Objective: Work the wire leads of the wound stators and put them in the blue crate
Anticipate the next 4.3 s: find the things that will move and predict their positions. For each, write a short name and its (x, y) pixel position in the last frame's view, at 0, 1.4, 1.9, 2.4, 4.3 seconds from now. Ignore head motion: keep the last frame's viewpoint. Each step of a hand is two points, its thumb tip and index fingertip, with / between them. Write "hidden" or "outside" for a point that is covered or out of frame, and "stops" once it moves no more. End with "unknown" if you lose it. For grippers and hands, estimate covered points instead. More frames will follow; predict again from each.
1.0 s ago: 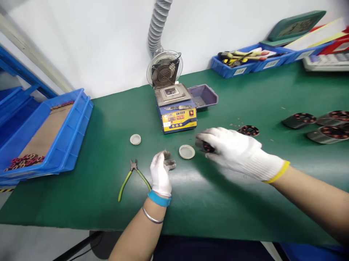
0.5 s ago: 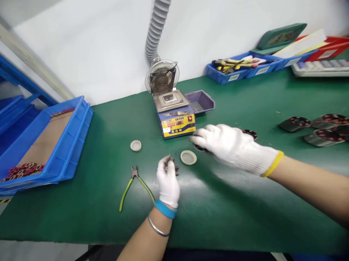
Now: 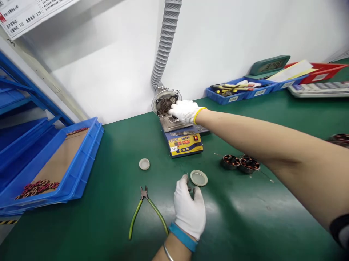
copper-wound stator: (249, 166) (249, 166) (249, 166) (249, 166) (226, 224)
left hand: (199, 188)/(188, 175) (190, 182)/(175, 171) unknown

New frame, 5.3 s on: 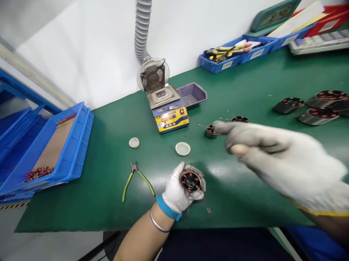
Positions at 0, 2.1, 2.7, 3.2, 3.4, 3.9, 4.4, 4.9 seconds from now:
copper-wound stator: (190, 181) (184, 169) (191, 179) (201, 184) (190, 177) (197, 179) (202, 177) (202, 153)
left hand: (185, 158)/(198, 177) (174, 154)/(180, 162) (184, 160)/(198, 177) unknown
right hand: (220, 151)/(226, 161) (219, 146)/(214, 145) (201, 159)/(199, 165) (209, 178)/(206, 185) (213, 167)/(209, 177) (253, 137)/(249, 149) (200, 184)/(188, 165) (198, 158)/(196, 143)

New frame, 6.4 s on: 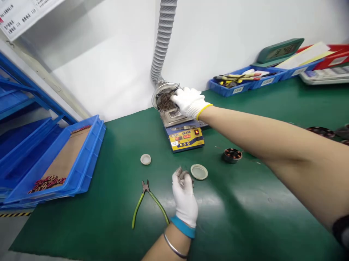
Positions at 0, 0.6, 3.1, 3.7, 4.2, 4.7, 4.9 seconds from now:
copper-wound stator: (232, 155) (232, 155) (232, 155) (206, 203) (193, 200) stops
left hand: (189, 171)/(182, 168) (199, 174)/(190, 169) (181, 173)/(176, 168) (201, 183)/(211, 189) (185, 176)/(204, 204) (179, 179)/(199, 200) (179, 178)/(198, 201)
right hand: (177, 104)/(173, 102) (173, 99)/(181, 104) (331, 214)/(317, 195) (228, 207)/(205, 192) (214, 201)/(203, 194) unknown

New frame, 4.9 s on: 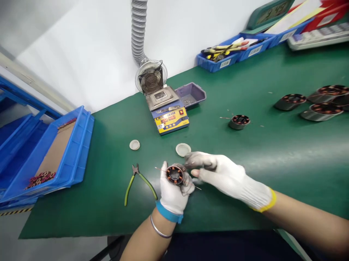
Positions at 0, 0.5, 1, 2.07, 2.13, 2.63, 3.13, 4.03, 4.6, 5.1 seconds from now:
copper-wound stator: (175, 175) (192, 177) (196, 184) (196, 180) (190, 179) (190, 177) (200, 188) (182, 173) (192, 188) (194, 195)
left hand: (164, 158)/(179, 176) (175, 161)/(180, 172) (181, 165)/(183, 176) (184, 162)/(201, 177) (180, 159)/(197, 173) (184, 164)/(193, 172) (192, 168)/(200, 180) (174, 163)/(185, 165) (183, 168)/(200, 184) (186, 162)/(191, 170)
right hand: (189, 169)/(188, 167) (194, 161)/(195, 167) (202, 172)/(203, 182) (207, 149)/(213, 156) (214, 139)/(217, 146) (194, 156)/(190, 161) (204, 182)/(205, 193) (205, 160)/(203, 158) (193, 168)/(200, 177) (200, 182)/(198, 190)

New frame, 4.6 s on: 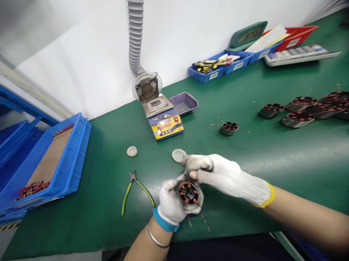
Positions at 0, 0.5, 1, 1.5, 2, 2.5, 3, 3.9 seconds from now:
copper-wound stator: (188, 194) (191, 201) (199, 202) (176, 175) (193, 177) (196, 156) (193, 146) (154, 89)
left hand: (179, 173)/(196, 189) (182, 167)/(186, 176) (187, 169)/(194, 180) (184, 175)/(162, 164) (188, 179)/(178, 161) (159, 161)/(159, 158) (160, 158)/(158, 157) (172, 161)/(164, 154)
right hand: (188, 174)/(195, 182) (195, 186)/(193, 194) (196, 181)/(193, 189) (205, 152)/(204, 153) (191, 182)/(187, 163) (192, 159)/(190, 147) (191, 151)/(185, 140) (156, 95)/(154, 93)

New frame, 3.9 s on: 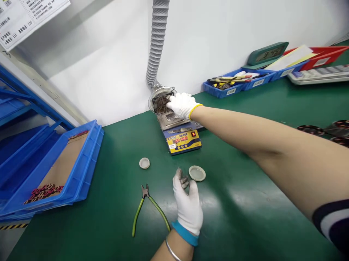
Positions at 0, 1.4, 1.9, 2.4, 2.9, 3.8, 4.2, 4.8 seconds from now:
copper-wound stator: (256, 147) (256, 147) (256, 147) (256, 147) (224, 182) (223, 210) (232, 224) (225, 218)

